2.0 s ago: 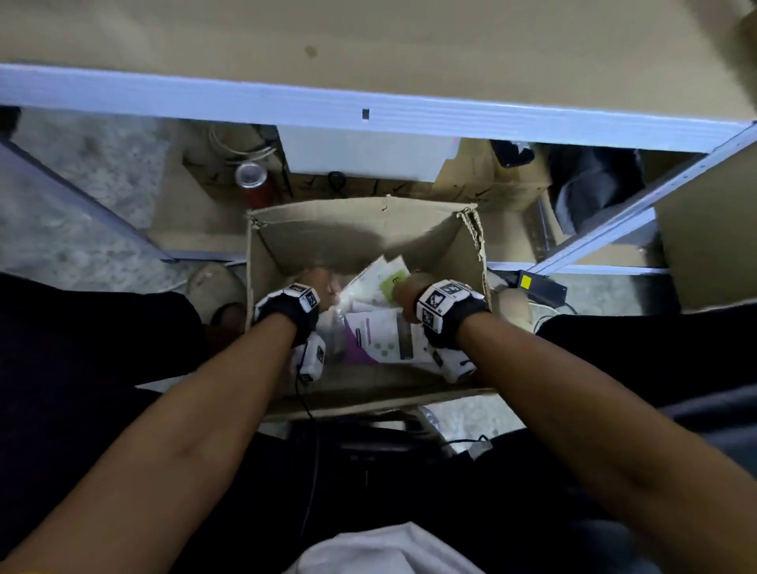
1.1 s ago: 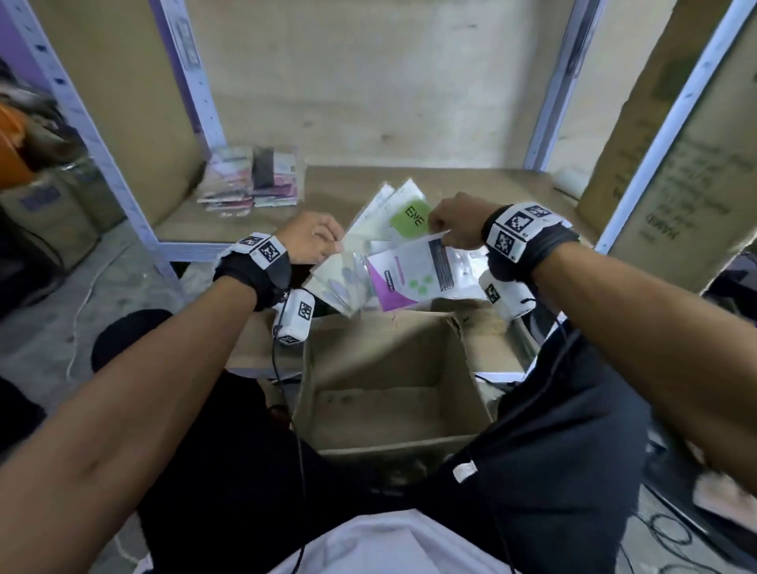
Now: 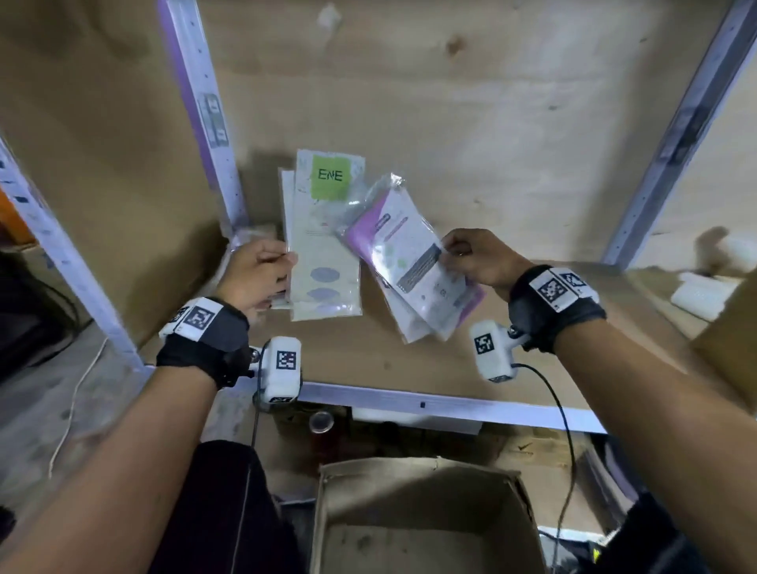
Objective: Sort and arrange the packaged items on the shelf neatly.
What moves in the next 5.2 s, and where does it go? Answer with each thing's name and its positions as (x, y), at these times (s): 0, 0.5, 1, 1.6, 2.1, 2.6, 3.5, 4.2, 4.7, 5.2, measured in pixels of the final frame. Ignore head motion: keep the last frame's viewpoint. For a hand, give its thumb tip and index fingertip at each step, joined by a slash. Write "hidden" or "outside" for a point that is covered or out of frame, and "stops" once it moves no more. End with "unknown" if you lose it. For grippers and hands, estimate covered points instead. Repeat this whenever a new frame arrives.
cream packets with green label: (325, 236) (272, 242) (250, 261) (252, 252) stops
purple packet of beige stockings: (410, 257) (340, 251) (310, 252) (310, 259) (392, 274) (443, 276) (466, 311) (479, 318) (466, 318) (462, 318)
light blue packet of fishnet stockings: (405, 317) (319, 278) (283, 276) (289, 260) stops
left hand: (295, 257)/(293, 253) (248, 251)/(248, 248) (219, 255)/(224, 257) (245, 229)/(238, 234) (365, 250)/(356, 252) (427, 244)/(414, 252) (423, 257)/(419, 255) (436, 241)/(419, 269) (414, 244)/(401, 271) (409, 248)/(402, 273)
right hand: (441, 261)/(444, 259) (360, 257)/(358, 256) (322, 257)/(325, 256) (321, 254)/(332, 247) (410, 274)/(415, 268) (464, 289)/(465, 279) (492, 312)/(486, 297) (511, 318)/(502, 311) (498, 316)/(495, 313) (497, 317)/(496, 319)

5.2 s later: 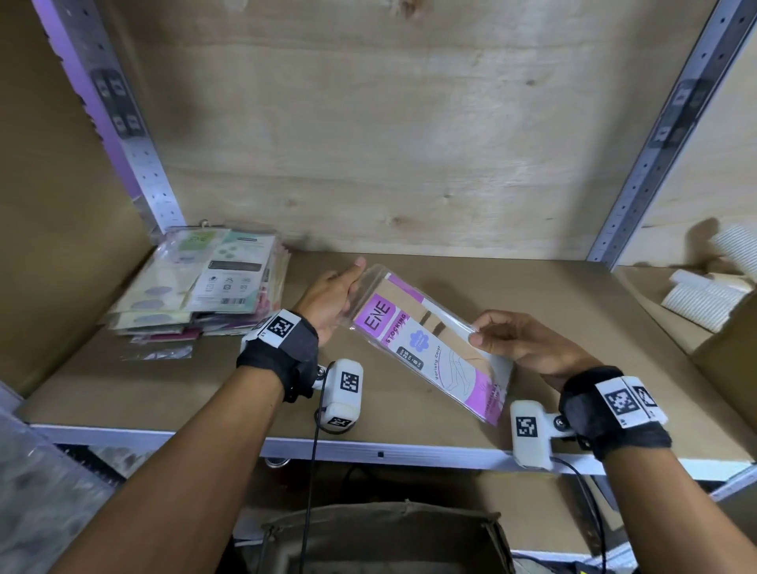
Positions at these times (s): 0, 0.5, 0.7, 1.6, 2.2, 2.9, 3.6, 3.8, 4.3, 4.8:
purple packet of beige stockings: (431, 343) (440, 320) (442, 305) (447, 320) (502, 312) (558, 308) (566, 305) stops
light blue packet of fishnet stockings: (233, 271) (233, 271) (233, 271) (233, 271) (233, 271) (233, 271) (233, 271) (233, 271) (245, 271) (296, 288)
left hand: (364, 260)/(357, 291) (330, 250)/(365, 288) (415, 306)/(411, 323) (439, 338)/(420, 327) (509, 332)/(498, 323) (570, 327)/(558, 315) (399, 281)/(396, 289) (314, 273)/(314, 285) (198, 271)/(201, 283) (244, 280)/(245, 286)
right hand: (472, 341)/(471, 342) (481, 323)/(480, 324) (473, 320)/(478, 316) (470, 332)/(485, 322) (526, 324)/(539, 307) (585, 316)/(590, 305) (491, 312)/(486, 310) (395, 304)/(391, 304) (228, 290)/(255, 298) (303, 295)/(320, 290)

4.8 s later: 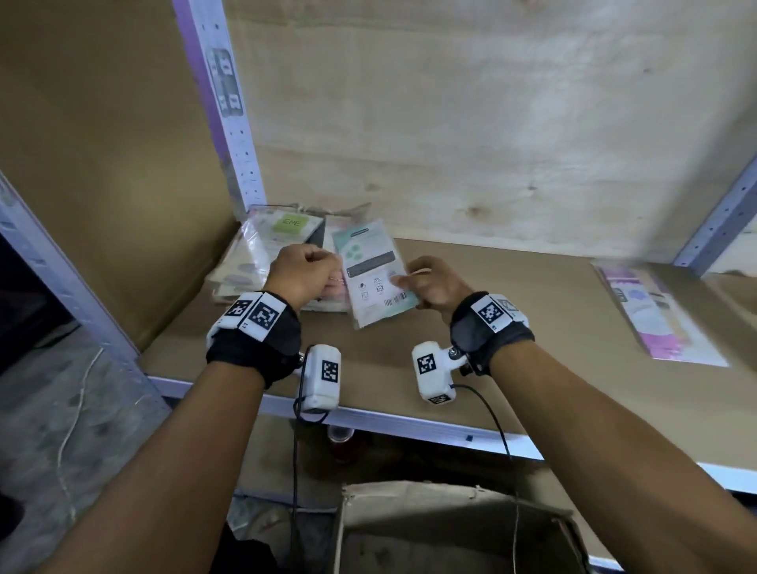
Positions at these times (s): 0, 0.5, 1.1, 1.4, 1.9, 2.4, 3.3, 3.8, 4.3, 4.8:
light blue packet of fishnet stockings: (374, 271) (447, 260) (503, 318) (501, 331) (491, 336) (489, 326) (535, 291) (628, 296) (632, 308) (635, 310)
left hand: (339, 258)/(339, 264) (464, 234)/(451, 260) (492, 288)/(487, 286) (455, 261)/(451, 276) (439, 254)/(430, 287) (441, 252)/(450, 272) (548, 327)/(528, 316) (642, 334)/(629, 321) (658, 342)/(629, 317) (660, 339)/(624, 317)
right hand: (390, 278)/(404, 275) (502, 305)/(502, 287) (553, 329)/(549, 324) (554, 339)/(546, 330) (540, 335)/(540, 338) (546, 329)/(540, 327) (585, 327)/(581, 306) (681, 327)/(690, 314) (692, 335)/(700, 323) (701, 328)/(710, 315)

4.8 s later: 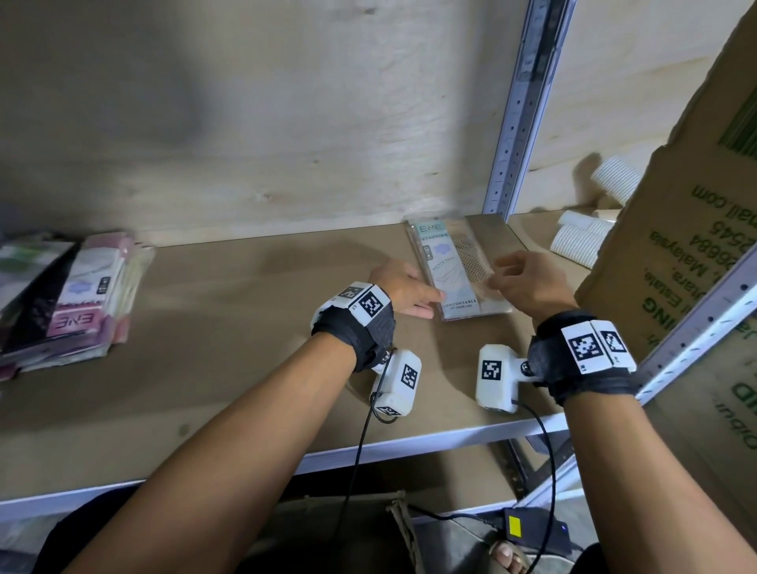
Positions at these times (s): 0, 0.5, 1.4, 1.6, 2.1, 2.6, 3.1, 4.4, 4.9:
pink packet of black stockings: (73, 292) (73, 292) (75, 291) (99, 301) (234, 325) (275, 278) (263, 283) (270, 308) (266, 306)
left hand: (446, 300)/(423, 282) (255, 282)/(256, 291) outside outside/(10, 292) (151, 271)/(161, 283) (204, 296)/(205, 281) (241, 303)/(246, 306) (160, 253)/(185, 289) (156, 257)/(180, 281)
right hand: (485, 278)/(496, 262) (353, 276)/(353, 271) (85, 321)/(111, 317) (126, 315)/(140, 302) (284, 313)/(279, 305) (344, 261)/(336, 268) (297, 303)/(304, 275) (332, 296)/(331, 287) (332, 295)/(328, 292)

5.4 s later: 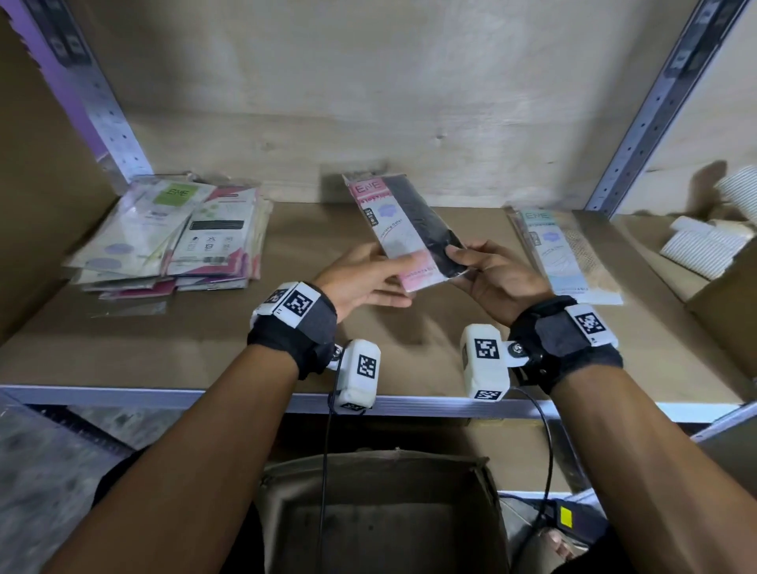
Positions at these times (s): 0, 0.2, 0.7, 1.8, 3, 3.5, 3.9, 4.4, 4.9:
pink packet of black stockings: (405, 230) (412, 227) (433, 242) (484, 252) (473, 238) stops
pink packet of black stockings: (215, 231) (215, 231) (215, 231) (215, 231) (215, 231) (208, 229) (252, 242) (331, 226) (388, 259)
left hand: (423, 260)/(416, 259) (425, 282)/(425, 259) (416, 277)/(421, 274) (472, 280)/(454, 267) (231, 212)/(228, 219) (170, 232)/(164, 245) (226, 233)/(226, 239) (333, 222)/(337, 225) (346, 230)/(351, 230)
right hand: (446, 253)/(451, 247) (442, 265)/(461, 254) (461, 274)/(472, 269) (504, 275)/(508, 270) (309, 247)/(310, 252) (210, 265)/(248, 252) (292, 261)/(298, 259) (394, 278)/(391, 261) (439, 270)/(435, 265)

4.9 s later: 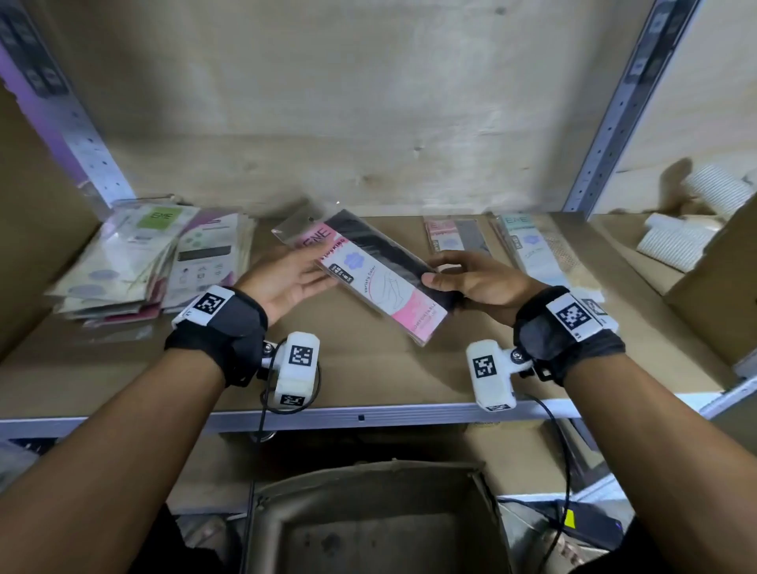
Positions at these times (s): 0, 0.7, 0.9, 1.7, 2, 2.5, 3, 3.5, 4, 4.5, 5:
pink packet of black stockings: (373, 270) (367, 296) (368, 293) (385, 280) (404, 243) (442, 227) (466, 252) (469, 253) (458, 248) stops
purple and white stocking packet: (203, 258) (203, 258) (203, 258) (203, 258) (203, 258) (203, 258) (203, 258) (203, 258) (203, 258) (203, 258) (229, 257)
left hand: (330, 244)/(335, 244) (289, 226)/(281, 260) (291, 223)/(293, 255) (296, 209)/(317, 234) (331, 208)/(359, 248) (432, 272)/(418, 253) (452, 291)/(441, 273) (450, 290)/(438, 270) (345, 248)/(346, 246) (179, 253)/(178, 253) (193, 250)/(192, 246)
right hand: (423, 279)/(419, 273) (425, 294)/(412, 288) (423, 294)/(415, 292) (442, 283)/(442, 283) (460, 270)/(446, 260) (475, 251)/(477, 245) (493, 272)/(502, 258) (493, 276)/(500, 266) (421, 261)/(417, 256) (224, 264)/(244, 271) (253, 279)/(254, 273)

